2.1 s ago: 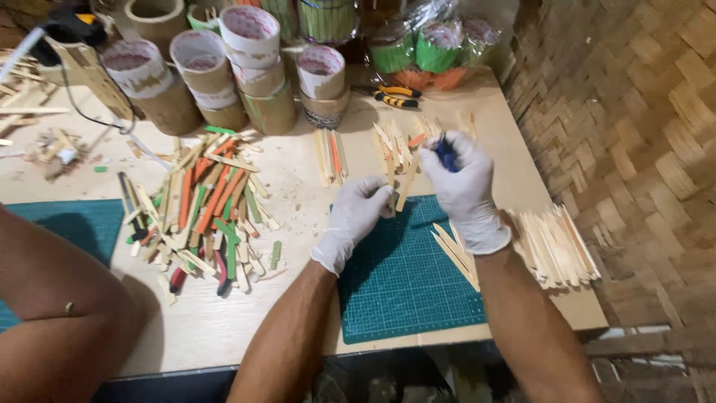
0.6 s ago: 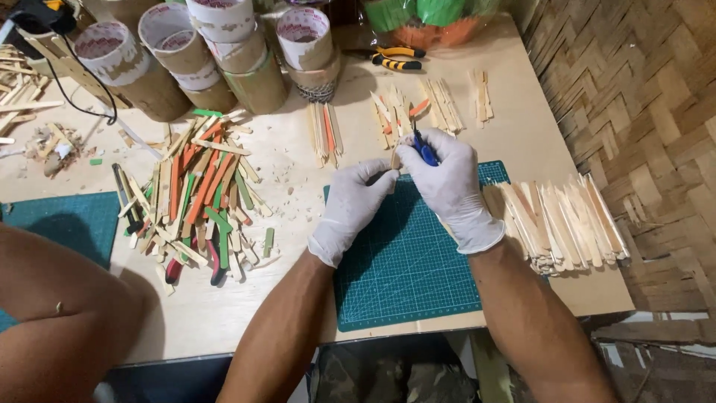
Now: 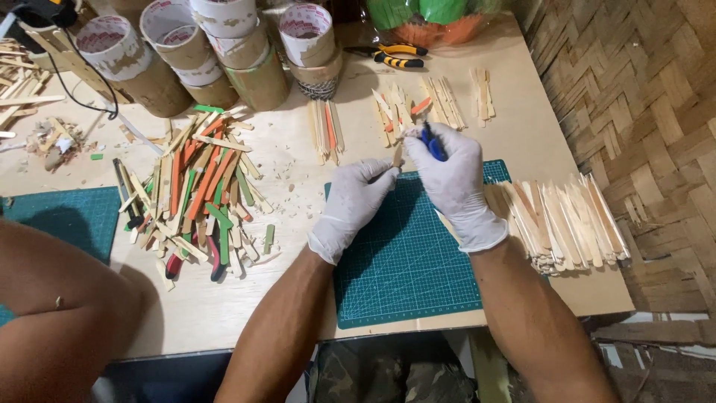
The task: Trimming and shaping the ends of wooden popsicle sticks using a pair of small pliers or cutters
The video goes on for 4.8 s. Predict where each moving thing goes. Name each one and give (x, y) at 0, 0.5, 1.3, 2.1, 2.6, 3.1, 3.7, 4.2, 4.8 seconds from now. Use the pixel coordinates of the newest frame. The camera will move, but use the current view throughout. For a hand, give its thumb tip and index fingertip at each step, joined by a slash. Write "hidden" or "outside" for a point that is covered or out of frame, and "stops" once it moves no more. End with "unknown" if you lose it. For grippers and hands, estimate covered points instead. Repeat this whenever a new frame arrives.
blue-handled cutters: (432, 143) (424, 145) (426, 147) (443, 132) (423, 147) (427, 144) (423, 145) (420, 154) (411, 163)
plain wooden popsicle stick: (397, 159) (399, 162) (400, 163) (395, 153) (398, 162) (403, 187) (397, 181) (380, 148) (381, 153)
left hand: (399, 173)/(400, 167) (403, 172)/(404, 165) (404, 179)/(406, 177) (402, 163)/(412, 174) (403, 169)/(410, 181) (403, 180)/(417, 180) (407, 165)/(408, 161) (380, 154)/(384, 137) (386, 161)/(389, 141)
right hand: (404, 138)/(404, 134) (399, 145)/(401, 145) (396, 144)/(403, 145) (416, 131)/(419, 131) (399, 146)/(400, 148) (406, 150)/(408, 152) (402, 146)/(406, 147) (399, 153)/(405, 140) (401, 162)/(395, 141)

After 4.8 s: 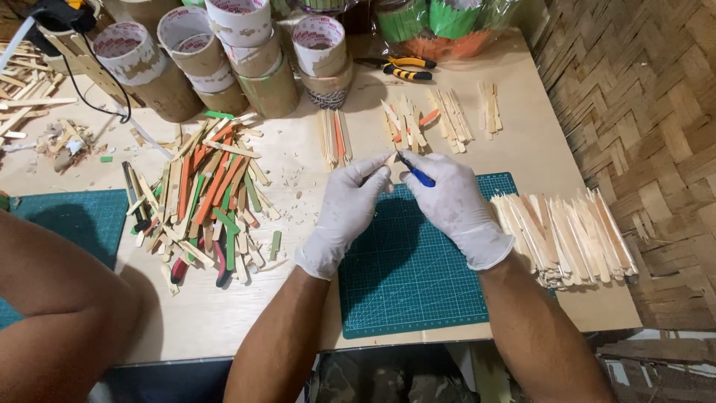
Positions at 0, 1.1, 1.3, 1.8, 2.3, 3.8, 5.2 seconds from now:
blue-handled cutters: (417, 174) (413, 176) (408, 176) (405, 175) (406, 175) (456, 144) (467, 175)
plain wooden popsicle stick: (388, 163) (375, 172) (374, 171) (377, 171) (375, 171) (410, 171) (427, 178)
left hand: (393, 171)/(396, 152) (375, 177)/(386, 164) (372, 178)/(385, 167) (377, 179)/(384, 168) (377, 178)/(384, 167) (403, 181)/(414, 184) (418, 185)/(425, 177)
right hand: (407, 173)/(402, 152) (378, 208)/(408, 182) (370, 196)/(412, 185) (399, 181)/(412, 177) (400, 177)/(412, 181) (423, 152)/(428, 156) (433, 174)/(431, 157)

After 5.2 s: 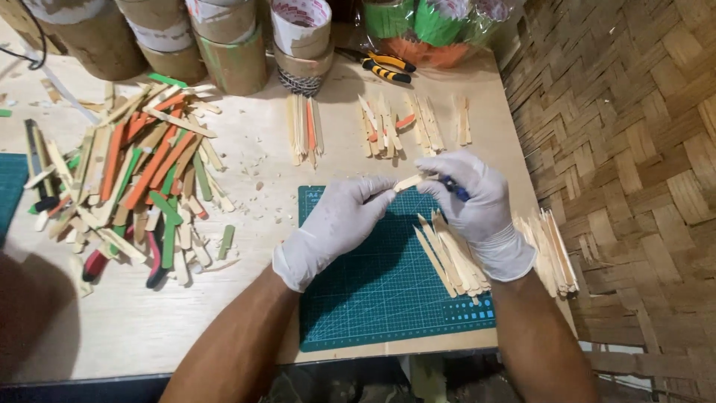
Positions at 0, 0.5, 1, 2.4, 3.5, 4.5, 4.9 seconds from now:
blue-handled cutters: (451, 186) (439, 197) (465, 174) (476, 172) (389, 179) (382, 187) (384, 188)
plain wooden popsicle stick: (407, 184) (406, 191) (407, 177) (419, 177) (368, 135) (383, 153) (383, 153)
left hand: (396, 190)/(403, 183) (393, 198)/(404, 200) (392, 188)/(400, 188) (399, 188)/(402, 164) (360, 144)/(372, 152) (369, 164)/(377, 173) (370, 164)/(378, 173)
right hand: (415, 180)/(417, 162) (414, 184)/(418, 181) (414, 179)/(431, 156) (434, 170)/(443, 172) (372, 179)/(381, 198) (378, 188)/(380, 189) (380, 187)/(379, 194)

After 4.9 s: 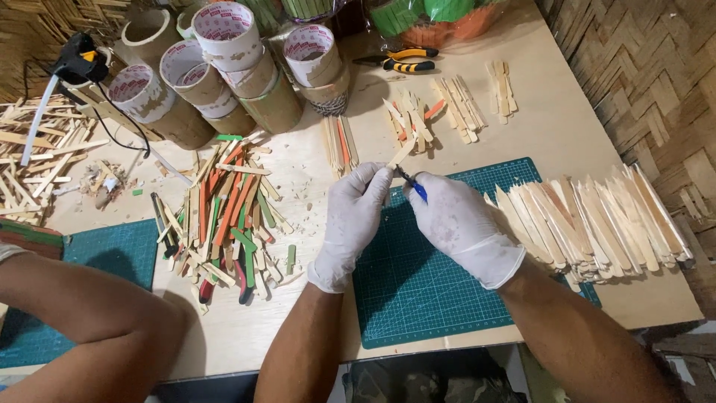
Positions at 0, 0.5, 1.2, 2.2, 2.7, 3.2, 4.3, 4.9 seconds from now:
plain wooden popsicle stick: (401, 154) (401, 157) (398, 159) (389, 157) (393, 157) (394, 157) (394, 161) (401, 170)
left hand: (391, 169)/(401, 174) (391, 170)/(398, 188) (389, 170)/(400, 178) (384, 167)/(395, 176) (388, 168)/(399, 180) (387, 167)/(398, 178) (384, 174)/(392, 166) (394, 182)/(404, 184)
right hand: (409, 187)/(414, 192) (407, 187)/(414, 195) (396, 191)/(415, 206) (385, 202)/(402, 182) (389, 177)/(412, 179) (398, 176)/(415, 184) (410, 185)/(421, 173) (407, 184)/(427, 178)

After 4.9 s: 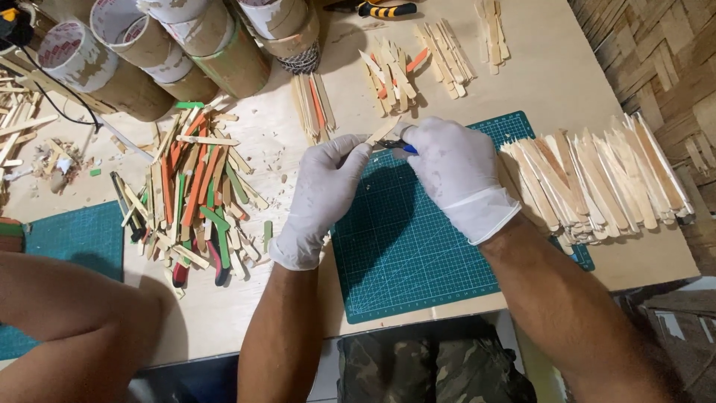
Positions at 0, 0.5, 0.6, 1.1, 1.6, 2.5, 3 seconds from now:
blue-handled cutters: (403, 146) (403, 149) (402, 150) (400, 150) (397, 148) (411, 132) (443, 111)
plain wooden popsicle stick: (380, 132) (382, 136) (381, 137) (382, 136) (382, 138) (365, 119) (391, 130)
left hand: (374, 147)/(384, 149) (372, 155)/(383, 154) (372, 155)/(384, 154) (371, 152)/(383, 155) (372, 155)/(383, 156) (357, 138)/(372, 141) (386, 138)/(395, 138)
right hand: (389, 149)/(410, 140) (395, 148)/(418, 152) (395, 152)/(418, 157) (376, 169)/(415, 153) (405, 143)/(414, 147) (409, 130)/(408, 124) (399, 123)/(401, 126)

